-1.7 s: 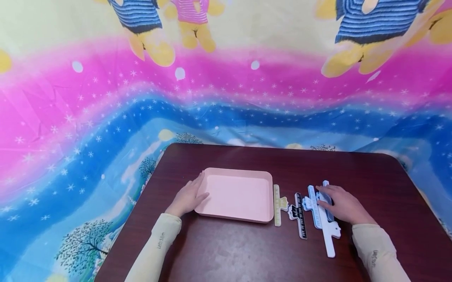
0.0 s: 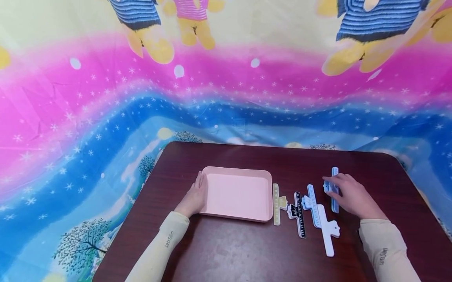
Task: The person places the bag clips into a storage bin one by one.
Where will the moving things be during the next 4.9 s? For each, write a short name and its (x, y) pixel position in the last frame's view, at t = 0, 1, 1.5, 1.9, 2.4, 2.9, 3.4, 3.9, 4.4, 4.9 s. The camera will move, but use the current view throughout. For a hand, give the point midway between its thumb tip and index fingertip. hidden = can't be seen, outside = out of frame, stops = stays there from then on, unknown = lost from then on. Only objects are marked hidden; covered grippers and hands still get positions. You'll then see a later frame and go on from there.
light blue bag clip: (333, 190) (323, 186) (323, 181) (325, 180) (327, 178) (330, 176) (328, 177) (327, 175) (325, 177) (320, 176)
right hand: (329, 188) (330, 183) (331, 180) (333, 178) (338, 177) (339, 177) (336, 176) (336, 174) (335, 174) (331, 173)

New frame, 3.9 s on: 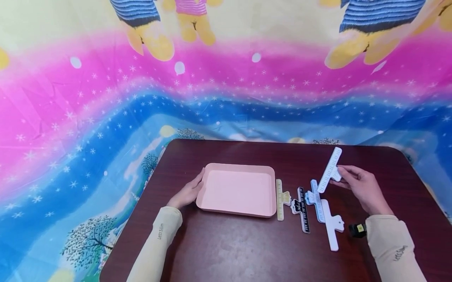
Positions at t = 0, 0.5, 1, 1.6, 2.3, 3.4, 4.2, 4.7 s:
light blue bag clip: (331, 171) (329, 172) (324, 172) (316, 171) (304, 171) (285, 172) (270, 172) (257, 173)
right hand: (339, 169) (339, 169) (335, 169) (326, 167) (314, 167) (293, 167) (277, 168) (265, 169)

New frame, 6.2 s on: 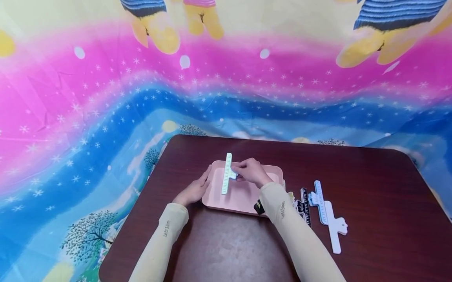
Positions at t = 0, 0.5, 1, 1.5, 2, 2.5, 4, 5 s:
light blue bag clip: (228, 174) (225, 176) (223, 181) (220, 183) (217, 184) stops
right hand: (234, 169) (230, 172) (229, 178) (226, 180) (224, 181) (222, 181) (257, 171) (313, 197)

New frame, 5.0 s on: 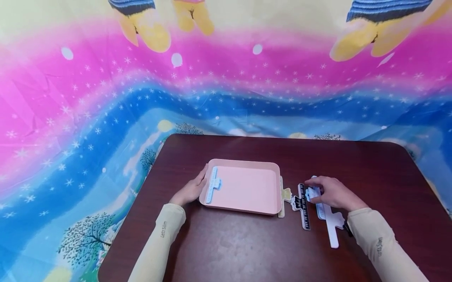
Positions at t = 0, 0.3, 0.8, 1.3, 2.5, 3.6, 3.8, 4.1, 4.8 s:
light blue bag clip: (316, 195) (316, 195) (316, 195) (312, 187) (308, 174) stops
right hand: (310, 193) (311, 196) (312, 195) (311, 180) (315, 172) (316, 167) stops

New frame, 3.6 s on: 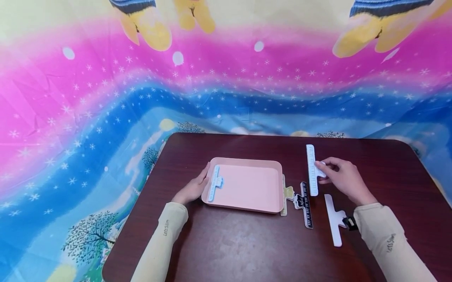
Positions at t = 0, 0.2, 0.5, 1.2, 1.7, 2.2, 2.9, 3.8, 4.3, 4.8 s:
light blue bag clip: (314, 170) (314, 170) (314, 171) (313, 172) (306, 172) (296, 170) (276, 168) (253, 168) (240, 168) (235, 170)
right hand: (319, 165) (320, 165) (320, 166) (319, 167) (312, 167) (301, 166) (281, 165) (257, 165) (244, 165) (240, 167)

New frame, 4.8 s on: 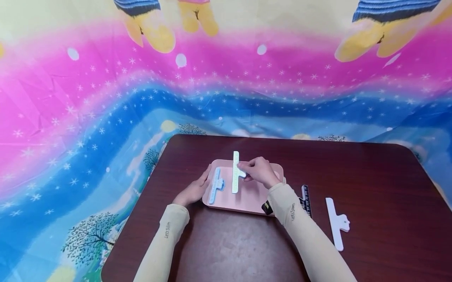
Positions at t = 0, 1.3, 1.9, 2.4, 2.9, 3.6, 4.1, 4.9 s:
light blue bag clip: (237, 172) (229, 179) (228, 184) stops
right hand: (241, 169) (236, 177) (234, 181) (234, 181) (233, 181) (244, 175) (283, 179) (291, 196)

